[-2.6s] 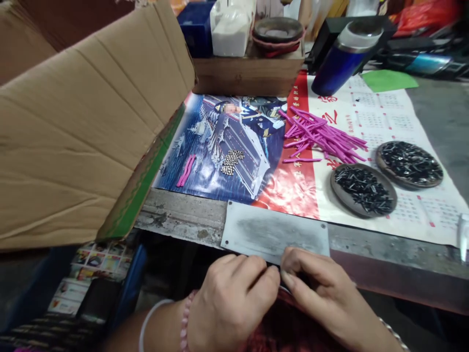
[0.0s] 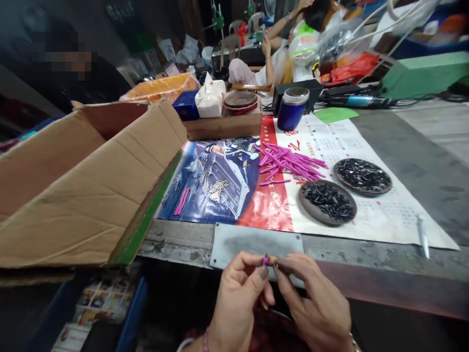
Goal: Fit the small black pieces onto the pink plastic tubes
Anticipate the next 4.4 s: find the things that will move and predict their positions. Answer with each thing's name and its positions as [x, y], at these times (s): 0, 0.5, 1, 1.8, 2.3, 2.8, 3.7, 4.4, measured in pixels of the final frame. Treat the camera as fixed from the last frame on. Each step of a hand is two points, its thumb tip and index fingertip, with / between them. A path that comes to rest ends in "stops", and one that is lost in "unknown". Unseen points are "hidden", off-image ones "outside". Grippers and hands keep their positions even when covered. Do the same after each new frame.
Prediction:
pink plastic tube: [265, 261] [275, 264] [270, 269] [275, 279] [274, 283] [276, 282] [281, 286] hidden
left hand: [269, 264]/[269, 264] [276, 273]/[275, 270] [268, 281]/[272, 285] [267, 286]/[276, 295] [268, 289]/[276, 292] [267, 292]/[273, 295] [273, 298]/[280, 299] [213, 255]/[226, 257]
right hand: [280, 267]/[276, 266] [281, 269]/[277, 267] [276, 273]/[274, 278] [280, 265]/[277, 297] [265, 276]/[276, 288] [267, 271]/[299, 238] [277, 285]/[283, 304] [331, 267]/[326, 272]

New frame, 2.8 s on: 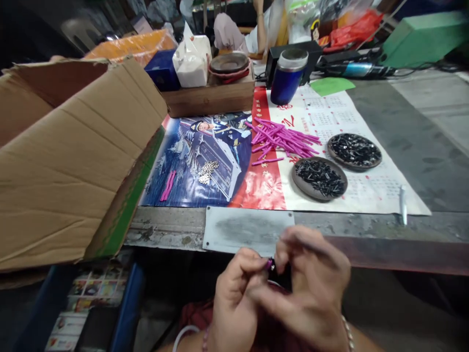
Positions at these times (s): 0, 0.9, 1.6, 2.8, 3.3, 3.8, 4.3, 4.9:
pink plastic tube: [269, 264] [275, 268] hidden [257, 253] [257, 262] [257, 272] [257, 275] [256, 278]
left hand: [260, 274]/[266, 278] [266, 281]/[274, 281] [203, 243]/[217, 244] [257, 263]/[259, 258] [250, 279]/[257, 271] [249, 281]/[255, 277] [247, 280]/[255, 279] [249, 290]/[257, 280]
right hand: [259, 255]/[293, 221] [271, 268]/[276, 285] [320, 244]/[315, 249] [260, 254]/[261, 265] [255, 261]/[264, 284] [257, 264]/[260, 283] [261, 265]/[257, 281] [262, 268]/[266, 284]

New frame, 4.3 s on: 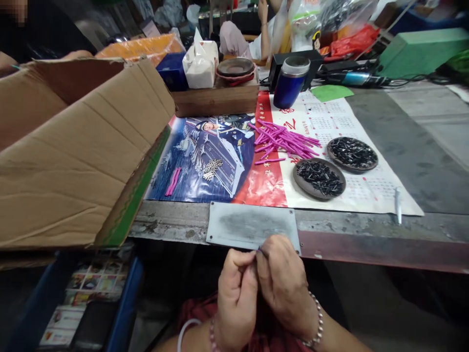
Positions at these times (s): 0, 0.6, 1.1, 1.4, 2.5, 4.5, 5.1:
pink plastic tube: [260, 260] [260, 263] [253, 254] [213, 218] hidden hidden hidden
pink plastic tube: [270, 160] [270, 160] [270, 160] [270, 160] [272, 162] [255, 242] [249, 233]
left hand: [251, 265]/[258, 264] [253, 274]/[260, 265] [246, 264]/[256, 258] [209, 220]/[217, 214] [268, 163]/[268, 167] [269, 242]/[266, 244] [259, 230]/[261, 242]
right hand: [264, 251]/[261, 266] [266, 254]/[269, 268] [258, 247]/[261, 262] [275, 230]/[270, 227] unknown

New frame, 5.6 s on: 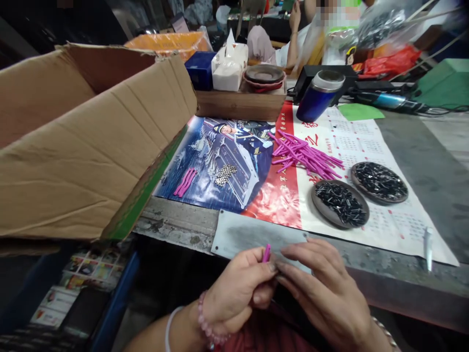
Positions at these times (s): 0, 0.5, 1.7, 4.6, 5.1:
pink plastic tube: [266, 254] [280, 276] [273, 274] hidden hidden
left hand: [288, 264]/[278, 272] [274, 278]/[278, 281] [265, 270]/[265, 282] unknown
right hand: [288, 270]/[276, 267] [298, 261]/[293, 269] [282, 268]/[283, 280] unknown

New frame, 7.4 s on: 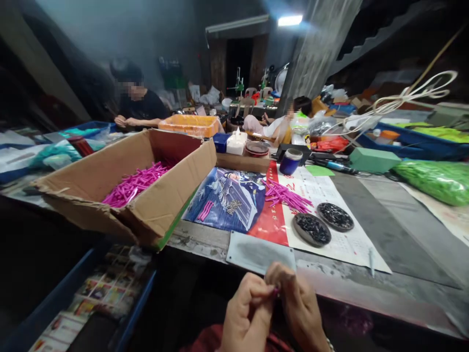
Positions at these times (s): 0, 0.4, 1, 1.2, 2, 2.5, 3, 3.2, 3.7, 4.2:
pink plastic tube: [276, 290] hidden hidden hidden hidden [270, 276] [270, 276] [269, 276] hidden hidden
left hand: [266, 299]/[271, 303] [234, 256]/[244, 257] [241, 248]/[248, 255] [259, 254]/[265, 260] [263, 268]/[268, 268] [264, 283]/[269, 281] [264, 281]/[272, 282] [263, 282]/[270, 282] [265, 274]/[269, 272] [267, 273]/[269, 279]

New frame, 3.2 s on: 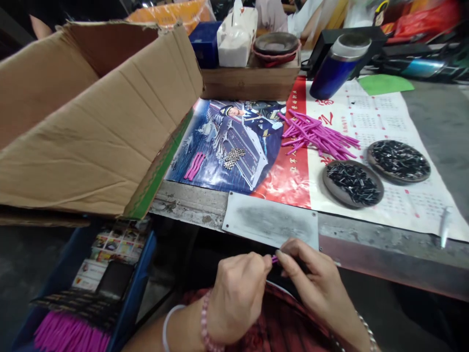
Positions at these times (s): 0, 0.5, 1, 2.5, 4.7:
left hand: [265, 266]/[275, 268] [269, 257]/[275, 253] [272, 260]/[274, 259] [262, 271]/[270, 263] [283, 127]/[283, 119]
right hand: [281, 253]/[285, 270] [277, 250]/[273, 260] [278, 245]/[279, 265] [284, 253]/[283, 267] unknown

